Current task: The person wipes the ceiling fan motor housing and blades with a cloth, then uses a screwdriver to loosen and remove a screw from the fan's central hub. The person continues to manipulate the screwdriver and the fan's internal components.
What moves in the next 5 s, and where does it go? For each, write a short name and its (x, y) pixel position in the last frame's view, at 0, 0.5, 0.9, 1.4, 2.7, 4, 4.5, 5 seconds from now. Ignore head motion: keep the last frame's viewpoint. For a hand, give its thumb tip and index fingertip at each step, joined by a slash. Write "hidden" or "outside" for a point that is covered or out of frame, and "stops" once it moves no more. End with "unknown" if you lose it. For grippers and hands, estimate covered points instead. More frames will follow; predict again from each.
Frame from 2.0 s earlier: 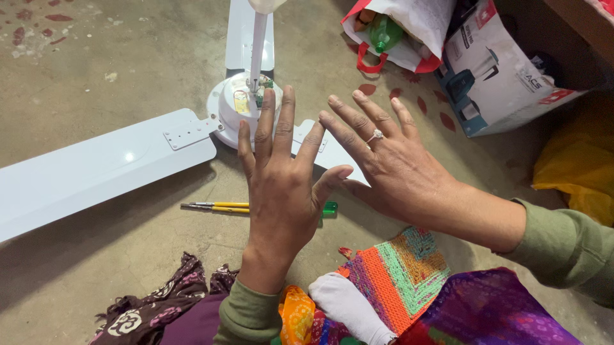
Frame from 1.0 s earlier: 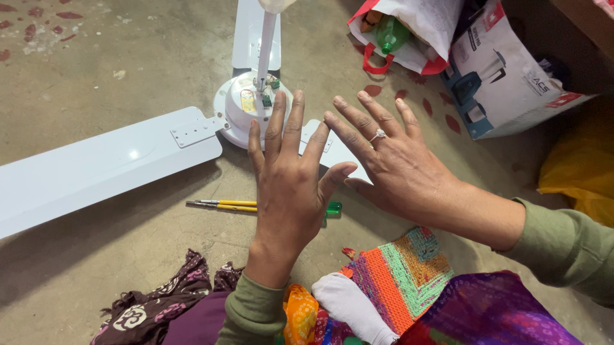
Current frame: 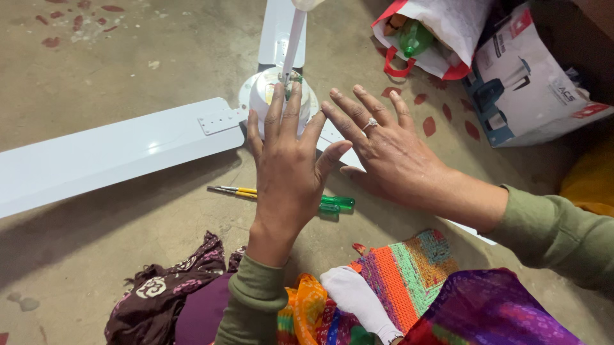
dark maroon patterned cloth: (168, 286) (168, 286) (168, 286) (151, 299) (340, 130) (324, 102) (323, 106) (308, 116)
left hand: (352, 144)/(324, 105) (315, 164)/(303, 143) (307, 194)/(302, 169) (194, 261)/(161, 234) (301, 86)/(269, 63) (293, 79)/(264, 57) (288, 99)/(247, 72) (231, 151)/(191, 108)
right hand: (345, 175)/(326, 104) (349, 173)/(326, 115) (354, 175)/(328, 124) (297, 190)/(261, 145) (323, 163)/(327, 122) (286, 158)/(319, 121) (312, 137)/(324, 95) (322, 127)/(319, 106)

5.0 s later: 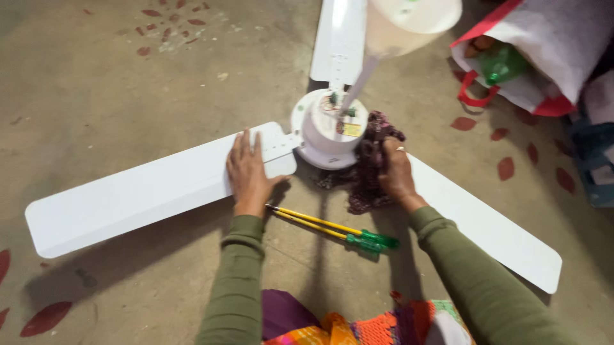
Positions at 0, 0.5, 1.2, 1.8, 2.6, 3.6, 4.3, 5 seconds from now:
white three-blade ceiling fan: (332, 125) (337, 114) (324, 112) stops
dark maroon patterned cloth: (370, 163) (364, 139) outside outside (497, 180) (460, 162) (406, 146) (456, 158)
left hand: (288, 177)/(257, 131) (300, 184)/(260, 140) (345, 231)/(334, 177) (475, 229)/(493, 171) (479, 180)/(453, 162) (432, 173)/(426, 151) (392, 150)/(382, 140) (426, 161)/(422, 139)
right hand: (386, 161)/(387, 139) (360, 163)/(362, 133) (358, 211)/(349, 160) outside (451, 200)/(444, 182) (440, 221)/(449, 182) (439, 223)/(450, 178) (476, 215)/(476, 198)

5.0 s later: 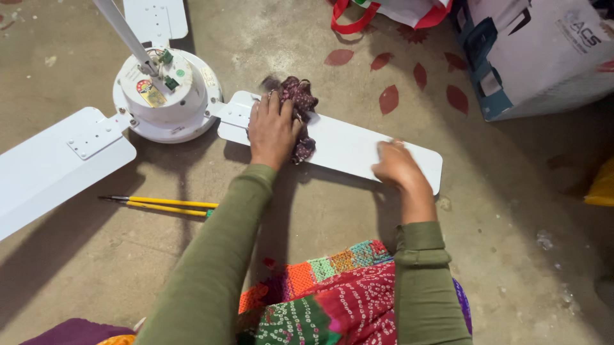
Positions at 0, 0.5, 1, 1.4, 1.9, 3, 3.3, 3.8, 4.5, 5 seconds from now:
dark maroon patterned cloth: (293, 113) (383, 169) (270, 127) (152, 191) (88, 234) (85, 243) stops
long screwdriver with green handle and yellow shaft: (182, 203) (182, 203) (182, 203) (182, 203) (182, 203) (236, 130) (261, 126) (262, 127) (261, 136) (262, 136)
left hand: (300, 122)/(288, 99) (405, 183)/(399, 152) (263, 140)/(253, 116) (132, 200)/(129, 188) (147, 211)/(148, 200) (182, 204)/(172, 192) (194, 208)/(183, 190) (199, 226)/(200, 210) (165, 48)/(143, 33) (151, 56)/(144, 54)
right hand: (376, 168)/(379, 148) (402, 128)/(410, 137) (364, 145)/(391, 149) (332, 145)/(355, 122) (244, 207)/(238, 195) (299, 144)/(296, 135) (320, 140)/(319, 133) (321, 135)/(318, 132) stops

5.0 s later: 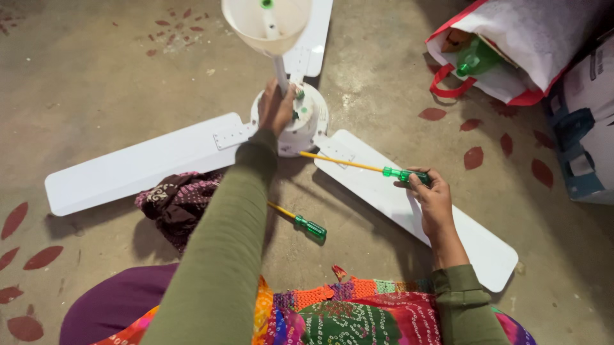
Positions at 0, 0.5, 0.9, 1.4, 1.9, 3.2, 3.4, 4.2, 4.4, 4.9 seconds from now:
white three-blade ceiling fan: (291, 115) (277, 157) (279, 227) (272, 269) (284, 270) (270, 262) stops
long screwdriver with green handle and yellow shaft: (360, 165) (372, 207) (405, 238) (417, 282) (382, 217) (271, 185) (267, 185) (262, 189) (239, 189) (241, 185)
left hand: (295, 84)/(287, 82) (289, 135)/(284, 126) (302, 202)/(294, 189) (306, 241)/(295, 227) (318, 248)/(338, 238) (291, 180)/(297, 179) (291, 179)/(298, 179) (289, 176)/(297, 175) (292, 175)/(298, 174) (308, 194)/(314, 168)
right hand: (410, 176)/(408, 172) (443, 193)/(434, 192) (504, 225)/(488, 224) (543, 260)/(526, 260) (468, 168)/(475, 184) (347, 138)/(359, 138) (340, 143)/(353, 137) (330, 170)/(339, 131) (310, 157)/(300, 137) (286, 143)/(295, 136)

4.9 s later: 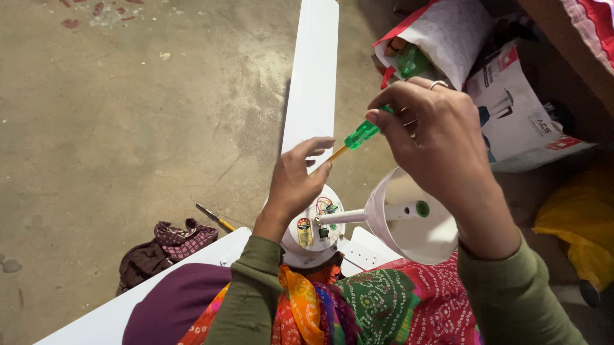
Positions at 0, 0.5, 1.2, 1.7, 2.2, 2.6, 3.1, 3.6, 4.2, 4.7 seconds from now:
left hand: (330, 162)/(333, 140) (333, 164)/(334, 156) stops
right hand: (371, 113)/(376, 108) (371, 120)/(369, 107) (369, 124)/(372, 110) (379, 121)/(380, 111) (367, 117)/(390, 113) (368, 126)/(372, 105) (369, 121)/(373, 108) (363, 120)/(379, 111) (362, 122)/(380, 116) (367, 129)/(377, 112)

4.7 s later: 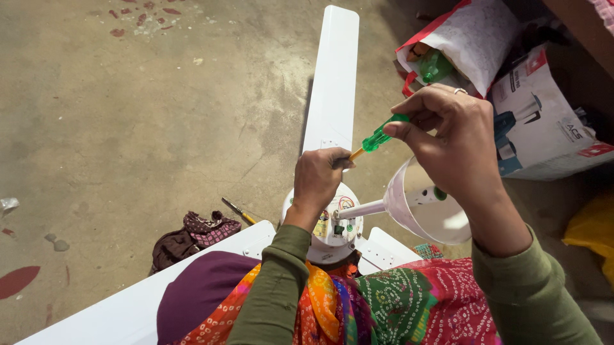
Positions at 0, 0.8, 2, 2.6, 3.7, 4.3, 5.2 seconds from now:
left hand: (350, 161)/(352, 155) (356, 162)/(363, 157) (352, 158)/(356, 150) (346, 161)/(355, 151) (353, 153)/(357, 144) (359, 156)/(358, 149) (355, 151)/(357, 143)
right hand: (387, 126)/(396, 111) (376, 129)/(385, 116) (383, 127)/(387, 102) (378, 129)/(385, 114) (373, 130)/(398, 118) (376, 129)/(392, 119) (376, 128)/(392, 114)

